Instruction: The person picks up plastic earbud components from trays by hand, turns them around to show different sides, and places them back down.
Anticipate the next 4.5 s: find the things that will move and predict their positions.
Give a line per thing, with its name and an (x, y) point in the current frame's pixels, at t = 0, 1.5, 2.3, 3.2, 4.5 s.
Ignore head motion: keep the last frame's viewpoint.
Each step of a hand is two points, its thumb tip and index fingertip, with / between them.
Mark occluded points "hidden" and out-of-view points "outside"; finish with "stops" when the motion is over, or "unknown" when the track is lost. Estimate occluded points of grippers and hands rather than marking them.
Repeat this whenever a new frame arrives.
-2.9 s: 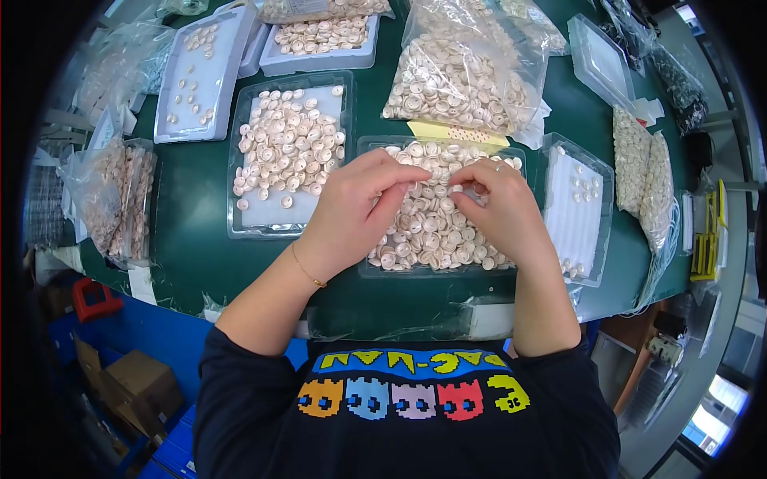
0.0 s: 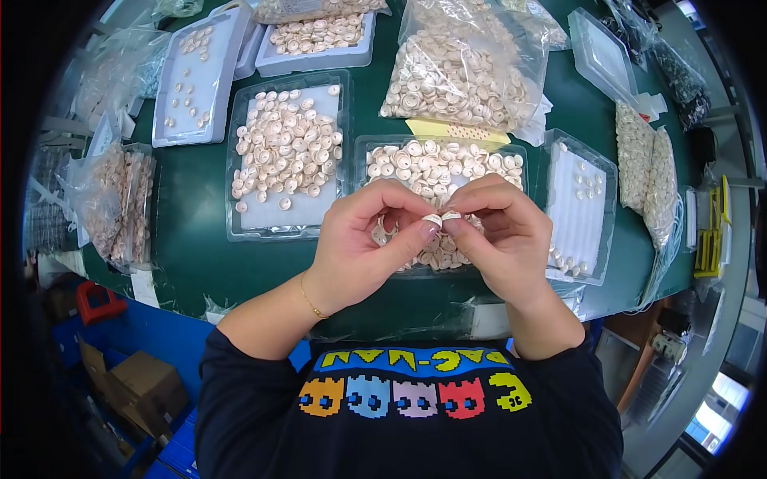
white plastic earbud shell: (433, 220) (411, 215) hidden hidden hidden
left hand: (425, 235)/(425, 216) (416, 215)/(441, 199) unknown
right hand: (450, 227)/(457, 208) (448, 217)/(429, 212) (711, 382)/(735, 377) (700, 410)/(717, 407) (705, 406)/(721, 406)

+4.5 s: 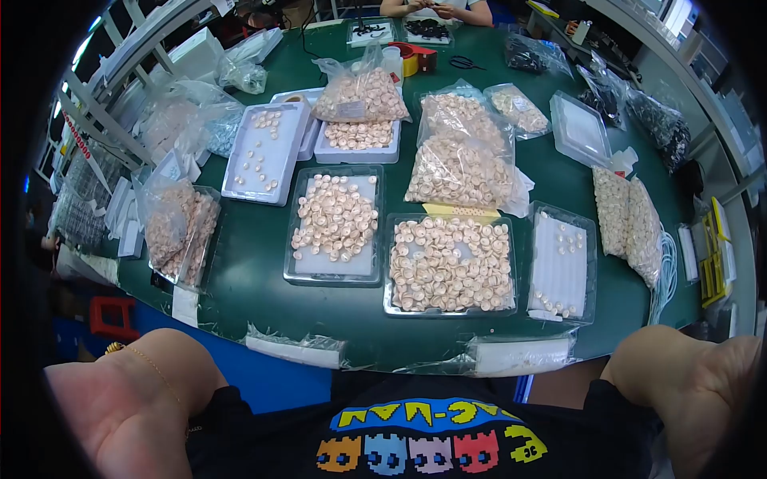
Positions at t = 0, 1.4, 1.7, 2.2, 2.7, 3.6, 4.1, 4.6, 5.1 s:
white plastic earbud shell: hidden hidden hidden hidden (425, 269) (438, 265) (445, 268) (451, 279) (439, 268)
white plastic earbud shell: hidden hidden hidden hidden hidden (483, 255) (484, 270) (479, 278) (488, 275)

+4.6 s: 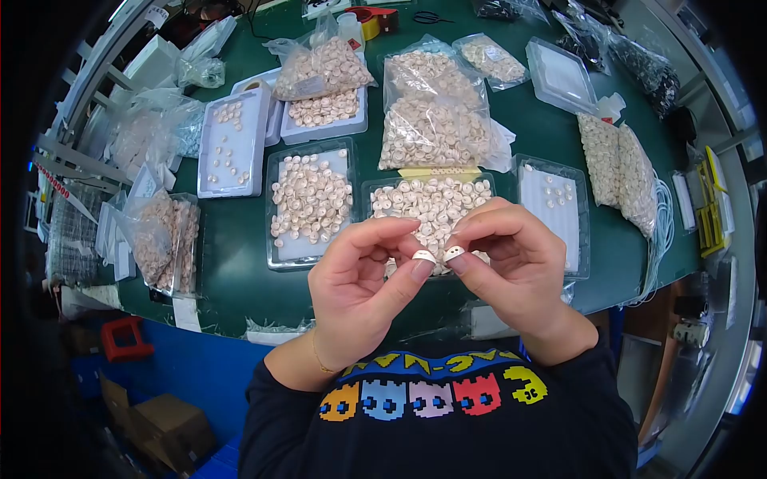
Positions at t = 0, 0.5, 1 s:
white plastic earbud shell: (424, 256) (412, 246) (414, 243)
white plastic earbud shell: (453, 253) (463, 248) (466, 233)
left hand: (419, 266)/(412, 236) (408, 244)/(428, 241) (409, 244)/(428, 236)
right hand: (456, 260)/(460, 233) (461, 244)/(458, 231) (465, 228)/(463, 215)

